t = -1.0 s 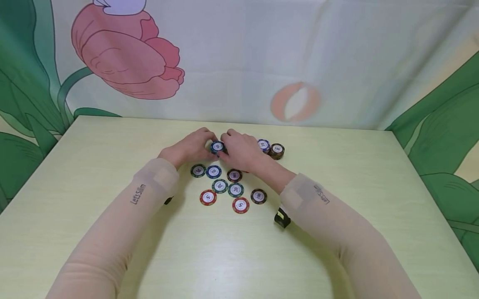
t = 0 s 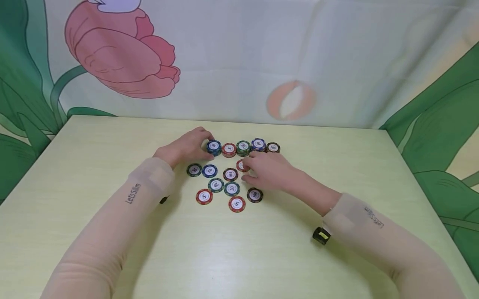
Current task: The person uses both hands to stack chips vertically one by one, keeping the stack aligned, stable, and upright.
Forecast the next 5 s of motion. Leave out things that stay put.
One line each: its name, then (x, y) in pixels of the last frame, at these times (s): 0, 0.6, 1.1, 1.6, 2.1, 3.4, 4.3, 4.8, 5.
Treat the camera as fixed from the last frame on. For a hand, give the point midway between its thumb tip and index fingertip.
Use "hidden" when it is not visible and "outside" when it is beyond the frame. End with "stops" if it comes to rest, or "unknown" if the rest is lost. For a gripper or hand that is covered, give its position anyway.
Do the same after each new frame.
dark brown poker chip: (254, 195) (255, 194) (255, 194) (255, 195) (264, 185) (277, 149) (273, 147) stops
left hand: (212, 149) (215, 148) (230, 148) (244, 148) (252, 148) (261, 151) stops
right hand: (239, 172) (247, 188) (251, 191) (252, 192) (260, 183) (271, 151) (266, 149) (267, 148) (269, 146)

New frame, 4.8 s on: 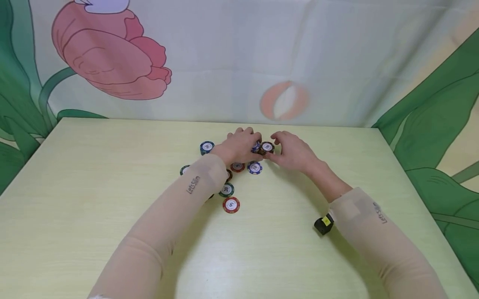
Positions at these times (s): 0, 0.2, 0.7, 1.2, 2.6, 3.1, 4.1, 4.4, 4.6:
purple and white poker chip: (255, 168) (255, 168) (255, 168) (254, 167) (257, 145) (253, 144) stops
left hand: (254, 150) (253, 149) (247, 149) (243, 149) stops
right hand: (261, 148) (263, 147) (257, 164) (250, 169) (253, 148) (249, 146) stops

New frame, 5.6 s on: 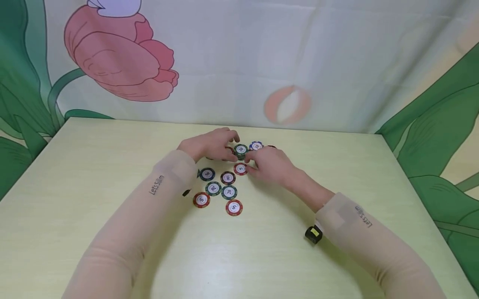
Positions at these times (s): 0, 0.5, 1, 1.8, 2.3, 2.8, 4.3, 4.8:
red poker chip: (241, 169) (241, 169) (242, 170) (241, 171) (240, 167) (237, 158) (227, 153) (227, 153)
left hand: (233, 150) (221, 155) stops
right hand: (241, 165) (237, 169) (237, 170) (239, 171) (237, 168) (235, 160) (226, 156) (226, 155)

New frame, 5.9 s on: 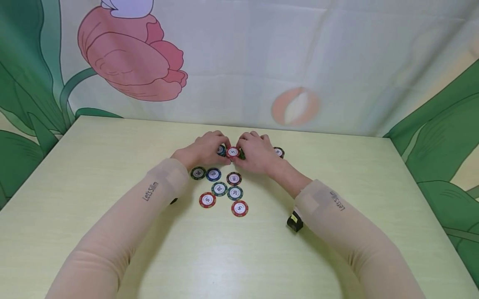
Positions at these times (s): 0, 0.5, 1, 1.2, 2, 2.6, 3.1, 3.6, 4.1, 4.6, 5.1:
red poker chip: (239, 208) (239, 208) (239, 208) (239, 208) (239, 197) (240, 197) (250, 186) (250, 181) (250, 181) (244, 166) (237, 157)
right hand: (231, 155) (231, 154) (239, 183) (242, 192) (244, 188) (242, 187) (247, 181) (245, 178) (245, 179) (240, 167) (234, 159)

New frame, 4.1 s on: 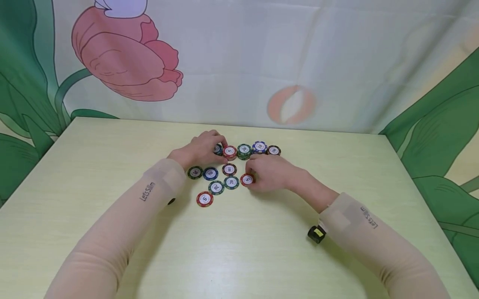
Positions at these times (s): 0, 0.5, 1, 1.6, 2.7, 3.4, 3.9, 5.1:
red poker chip: (248, 179) (241, 165) (234, 156) (230, 153) stops
green poker chip: (231, 182) (231, 182) (231, 182) (231, 182) (231, 182) (231, 182) (232, 180) (242, 178)
left hand: (224, 154) (223, 154) (223, 154) (223, 155) (223, 154) (223, 154) (224, 153) (235, 152)
right hand: (243, 178) (238, 166) (232, 158) (227, 156) (227, 154) (226, 155) (229, 175) (235, 180)

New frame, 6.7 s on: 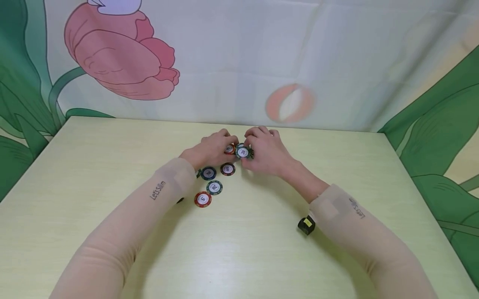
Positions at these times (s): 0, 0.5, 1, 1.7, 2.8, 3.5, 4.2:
green poker chip: (215, 187) (215, 187) (215, 187) (215, 187) (215, 187) (219, 189) (232, 187)
right hand: (240, 154) (240, 153) (240, 150) (239, 151) (231, 172) (228, 185) (232, 184)

